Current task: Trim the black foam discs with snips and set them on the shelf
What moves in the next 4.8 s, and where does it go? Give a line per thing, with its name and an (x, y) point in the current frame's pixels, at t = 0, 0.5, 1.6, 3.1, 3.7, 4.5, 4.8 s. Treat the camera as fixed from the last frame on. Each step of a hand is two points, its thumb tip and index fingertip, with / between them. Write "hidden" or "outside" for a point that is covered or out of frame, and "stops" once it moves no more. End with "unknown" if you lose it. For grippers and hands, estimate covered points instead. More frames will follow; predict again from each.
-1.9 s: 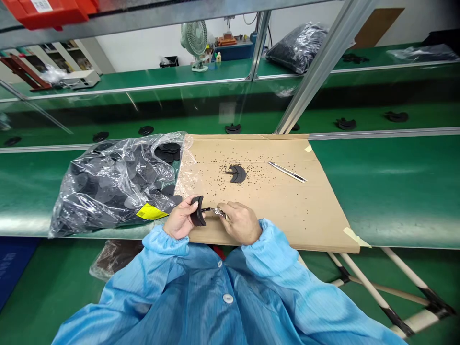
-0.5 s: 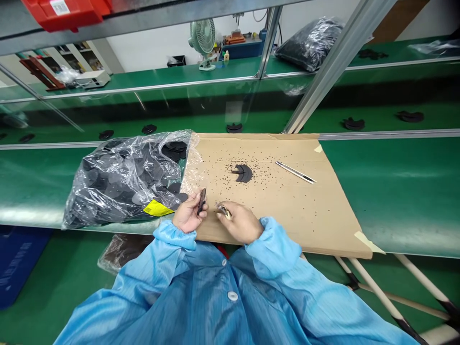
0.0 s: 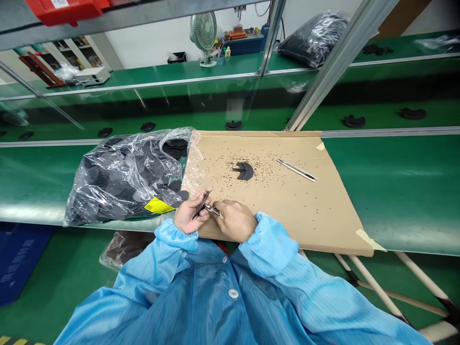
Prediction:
metal snips: (214, 211) (216, 213) (199, 184) (233, 197) (231, 205) (233, 198) (236, 198)
black crescent piece with stem: (202, 203) (204, 206) (186, 222) (202, 197) (201, 199) (204, 201) (206, 203)
left hand: (205, 197)/(211, 190) (209, 199)/(214, 192) (185, 211)/(191, 205) (213, 203)/(209, 194) (213, 201)/(210, 194) (216, 202)/(215, 195) (219, 205)/(217, 198)
right hand: (215, 213)/(215, 211) (222, 216)/(217, 215) (197, 190)/(196, 187) (220, 201)/(223, 195) (224, 211)/(218, 200) (218, 202)/(223, 199) (218, 204)/(226, 198)

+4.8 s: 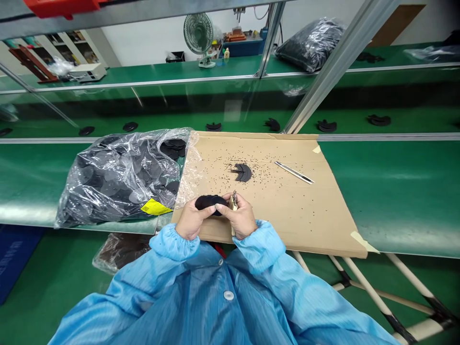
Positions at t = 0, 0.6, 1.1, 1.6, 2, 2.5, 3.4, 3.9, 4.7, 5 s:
metal snips: (234, 200) (228, 204) (230, 206) (265, 197) (270, 196) (261, 192) (223, 209) (223, 208) (234, 206) (221, 206)
black crescent piece with stem: (204, 204) (209, 201) (212, 201) (166, 120) (154, 123) stops
black crescent piece with stem: (213, 127) (213, 127) (213, 127) (213, 127) (217, 115) (222, 124) (202, 202) (203, 202) (206, 195) (203, 201)
left hand: (217, 207)/(216, 200) (209, 200)/(211, 202) (213, 196)/(215, 197) (173, 119)/(162, 107) (216, 128)/(207, 122) (214, 130)/(212, 130) (207, 200)/(203, 189) (207, 201)/(203, 190) (203, 191)/(200, 188) (204, 191)/(206, 189)
right hand: (217, 206)/(224, 199) (218, 205)/(215, 202) (224, 204)/(219, 200) (253, 190)/(258, 190) (257, 189)/(261, 189) (249, 187)/(255, 186) (220, 214)/(220, 196) (222, 214)/(220, 197) (228, 210)/(225, 197) (221, 214)/(218, 198)

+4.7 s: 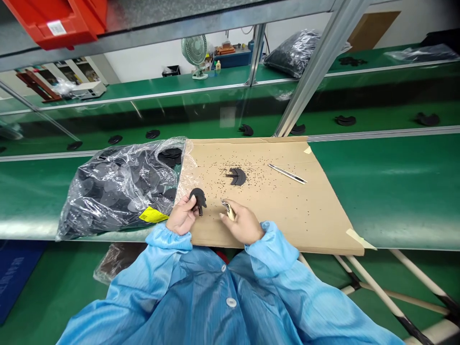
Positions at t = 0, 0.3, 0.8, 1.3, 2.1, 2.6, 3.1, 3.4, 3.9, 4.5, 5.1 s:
metal snips: (229, 209) (216, 210) (211, 216) (211, 214) (207, 180) (165, 193) (207, 188) (221, 194) (222, 197) (221, 201) (225, 198)
black crescent piece with stem: (198, 199) (197, 205) (198, 208) (199, 208) (187, 209) (154, 226) (171, 199) (184, 201) (190, 203) (200, 201) (193, 198)
left hand: (198, 197)/(195, 194) (199, 196)/(202, 195) (202, 197)/(204, 196) (203, 197)/(205, 197) (195, 213)/(194, 208) (167, 223)/(173, 217) (191, 202)/(190, 194) (203, 201)/(200, 195) (206, 204)/(204, 195) (199, 199)/(205, 199) (201, 202)/(199, 197)
right hand: (223, 214)/(220, 201) (217, 218)/(213, 202) (214, 222)/(210, 211) (218, 221)/(214, 214) (205, 186)/(203, 181) (171, 199)/(167, 194) (202, 196)/(202, 197) (207, 197)/(212, 196) (206, 203)/(212, 197) (209, 204)/(209, 198) (213, 200)/(211, 198)

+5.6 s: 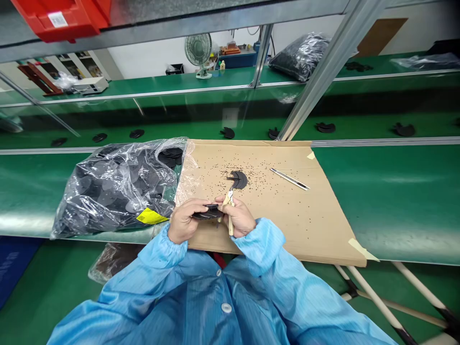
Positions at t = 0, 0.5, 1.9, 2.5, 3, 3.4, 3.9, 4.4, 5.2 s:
metal snips: (229, 199) (255, 190) (250, 188) (222, 207) (221, 208) (221, 208) (228, 205) (213, 207) (212, 207)
black crescent piece with stem: (204, 213) (179, 162) (174, 120) stops
black crescent piece with stem: (239, 179) (239, 179) (209, 179) (202, 199) (205, 203) (207, 204) (201, 200) stops
black foam disc: (212, 213) (184, 165) hidden hidden hidden hidden hidden hidden hidden
left hand: (201, 212)/(209, 210) (183, 164)/(179, 157) (209, 173)/(210, 177) (200, 193)/(197, 189) (202, 200)/(202, 193) (202, 203)/(203, 196) (200, 194)/(193, 191) (203, 197)/(197, 194) (204, 199)/(200, 195)
right hand: (217, 207)/(217, 199) (249, 189)/(250, 185) (244, 192)/(249, 180) (218, 213)/(217, 196) (218, 213)/(218, 197) (220, 212)/(219, 199) (224, 209)/(223, 198) (219, 211)/(215, 201) (219, 212)/(215, 201)

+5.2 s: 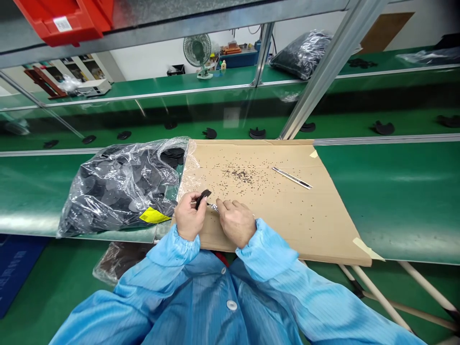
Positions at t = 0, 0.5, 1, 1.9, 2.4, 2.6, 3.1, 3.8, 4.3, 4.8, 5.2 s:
metal snips: (214, 206) (213, 205) (215, 170) (213, 160) (241, 197) (224, 217) (234, 207) (233, 207) (233, 207) (227, 215) (226, 214)
black crescent piece with stem: (203, 198) (204, 198) (192, 201) (184, 196) (207, 197) (209, 200) (204, 206) (204, 209) (205, 205) (210, 207) (209, 207)
black foam disc: hidden hidden hidden (200, 167) (229, 193) (222, 200) (215, 207) (216, 210) (213, 205) stops
left hand: (206, 198)/(202, 195) (206, 198)/(202, 195) (191, 195)/(191, 192) (186, 200)/(181, 192) (205, 204)/(207, 201) (213, 204)/(212, 204) (215, 208)/(207, 197) (215, 209)/(213, 201) (210, 203)/(211, 200) (210, 204)/(211, 205) (210, 206)/(214, 205)
right hand: (221, 211)/(217, 200) (222, 209)/(217, 204) (211, 174)/(210, 169) (205, 168)/(206, 162) (236, 198)/(233, 192) (226, 213)/(218, 210) (222, 207)/(225, 204) (216, 212)/(223, 206) (217, 210)/(219, 205) (218, 212)/(215, 211) (217, 212)/(214, 211)

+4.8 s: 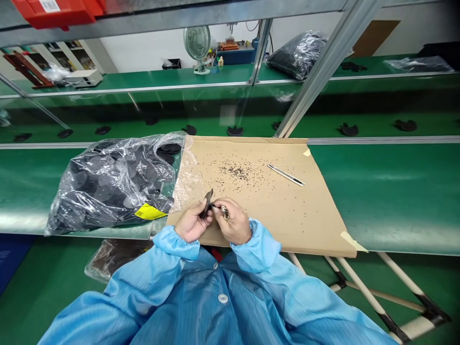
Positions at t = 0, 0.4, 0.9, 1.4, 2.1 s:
metal snips: (224, 211) (223, 210) (228, 207) (231, 213) (231, 218)
black crescent piece with stem: (207, 203) (206, 204) (198, 201) (200, 211) (204, 216)
black foam disc: (208, 201) (208, 203) (209, 204) (207, 210) (213, 216)
left hand: (207, 200)/(209, 202) (207, 203)/(211, 202) (208, 203)/(202, 194) (211, 217)/(202, 210) (210, 223)/(206, 216)
right hand: (216, 208)/(213, 207) (214, 208)/(212, 207) (217, 207)/(217, 203) (217, 213)/(221, 214) (212, 223)/(217, 215)

